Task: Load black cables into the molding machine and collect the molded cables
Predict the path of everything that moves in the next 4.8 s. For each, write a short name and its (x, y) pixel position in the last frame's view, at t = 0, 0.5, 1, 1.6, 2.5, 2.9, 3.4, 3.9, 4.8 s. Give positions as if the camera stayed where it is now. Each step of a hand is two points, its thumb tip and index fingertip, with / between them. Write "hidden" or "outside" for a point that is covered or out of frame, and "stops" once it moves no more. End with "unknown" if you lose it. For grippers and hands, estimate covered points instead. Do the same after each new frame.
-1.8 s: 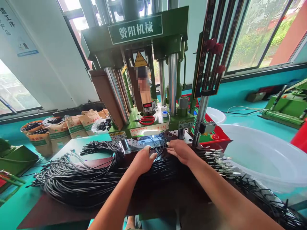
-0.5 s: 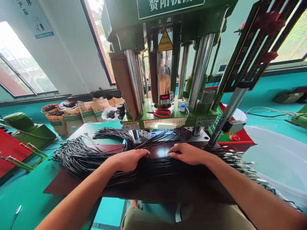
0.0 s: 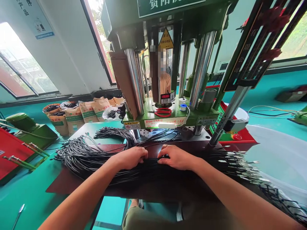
bunch of black cables with metal plugs: hidden (150, 155) (151, 156) (149, 155) (146, 154) (144, 150) (159, 143) (176, 156) (209, 176)
left hand: (141, 161)/(146, 162) (141, 165)/(148, 159) (142, 162)/(144, 163) (142, 157)/(145, 156) (141, 158)/(145, 155) (140, 154)/(140, 151) (140, 155)/(139, 151) (149, 163)/(152, 158) (220, 182)/(214, 180)
right hand: (159, 161)/(158, 160) (157, 153)/(159, 157) (157, 154)/(159, 158) (154, 157)/(156, 160) (148, 163)/(152, 157) (151, 158)/(152, 154) (190, 139)/(186, 139) (236, 150)/(222, 150) (222, 154)/(209, 149)

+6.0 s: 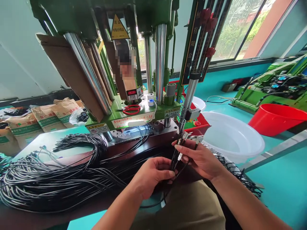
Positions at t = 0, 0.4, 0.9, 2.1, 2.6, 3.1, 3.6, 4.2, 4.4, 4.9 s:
bunch of black cables with metal plugs: (173, 164) (176, 161) (171, 158) (168, 165) (165, 167) (162, 172) (153, 177) (149, 187) (153, 189) (156, 187)
metal connector holder bar: hidden hidden hidden hidden hidden hidden (153, 134) (164, 141) (181, 157) (162, 155)
left hand: (178, 176)/(176, 167) (176, 167)/(176, 158) (169, 143)/(173, 145) (169, 163)/(163, 162) (175, 165)/(171, 164) (167, 164)/(166, 163) (159, 168)/(158, 167) (160, 168)/(158, 172) (164, 169)/(160, 176) (168, 170)/(163, 180)
right hand: (177, 145)/(174, 143) (175, 145)/(174, 147) (169, 155)/(174, 159) (166, 145)/(167, 147) (159, 146)/(160, 150) (156, 145)/(157, 143) (152, 137)/(149, 134) (172, 149)/(166, 145) (184, 156)/(175, 151) (170, 158)/(163, 152)

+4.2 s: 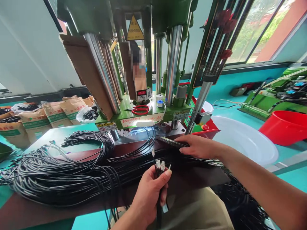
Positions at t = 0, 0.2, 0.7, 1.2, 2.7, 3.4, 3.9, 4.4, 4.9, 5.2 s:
bunch of black cables with metal plugs: (159, 188) (162, 190) (166, 189) (166, 190) (168, 193) (166, 195) (168, 198) stops
metal connector holder bar: (174, 143) (192, 161) (172, 156) (171, 157) (172, 160) (177, 160) (176, 162) stops
left hand: (171, 170)/(168, 174) (175, 171)/(170, 178) (179, 173)/(173, 182) (180, 172)/(175, 181) (182, 173)/(176, 177) (174, 169)/(173, 173) (177, 172)/(176, 174) (176, 170)/(174, 174) (171, 167)/(170, 168) (173, 168)/(170, 173)
right hand: (182, 152)/(176, 147) (196, 160)/(185, 154) (181, 161)/(172, 154) (179, 163)/(171, 155) (183, 166)/(173, 159) (187, 167)/(178, 159) (186, 167)/(177, 160) (185, 169)/(175, 161) (189, 169)/(179, 161) (188, 169)/(177, 162)

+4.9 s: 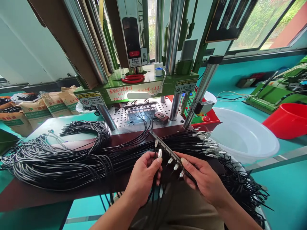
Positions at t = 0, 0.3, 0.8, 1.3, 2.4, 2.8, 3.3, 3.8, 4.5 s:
bunch of black cables with metal plugs: (158, 188) (159, 187) (158, 188) (160, 184) (162, 183) (163, 180) (163, 180) (163, 180) (169, 167)
bunch of black cables with molded ends: (143, 135) (143, 135) (143, 135) (143, 135) (143, 135) (143, 135) (143, 135) (143, 135) (144, 127)
metal connector holder bar: (171, 154) (169, 154) (169, 155) (174, 155) (177, 154) (175, 154) (174, 154) (173, 154) (180, 140)
left hand: (164, 157)/(163, 158) (165, 159)/(163, 163) (165, 157)/(163, 161) (156, 149)/(157, 152) (145, 139)/(149, 142) (160, 151)/(160, 160) (158, 151)/(160, 160) (159, 146)/(159, 156) (146, 126)/(143, 133)
right hand: (182, 160)/(173, 152) (181, 160)/(171, 152) (181, 161)/(171, 154) (184, 160)/(175, 152) (187, 158)/(179, 151) (186, 159)/(176, 152) (185, 159)/(175, 152) (184, 160)/(174, 153) (187, 148)/(182, 145)

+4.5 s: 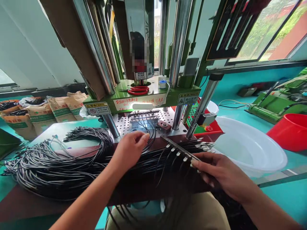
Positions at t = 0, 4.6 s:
bunch of black cables with metal plugs: (174, 179) (169, 165)
metal connector holder bar: (185, 151) (181, 145)
metal connector holder bar: (143, 113) (139, 125)
right hand: (192, 160)/(186, 156) (153, 120)/(152, 125)

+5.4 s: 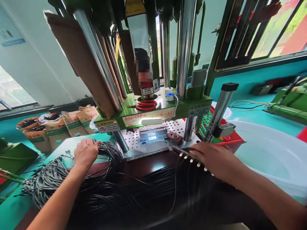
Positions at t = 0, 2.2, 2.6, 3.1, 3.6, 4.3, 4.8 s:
bunch of black cables with metal plugs: (187, 188) (159, 157) (156, 159) (156, 160) (159, 158) (159, 159) (157, 160)
right hand: (191, 152)/(188, 152) (159, 130)/(158, 130) (152, 133)/(152, 132) (149, 134)/(149, 134) (163, 131)/(164, 129) (162, 132)/(160, 131) (154, 135)/(154, 129)

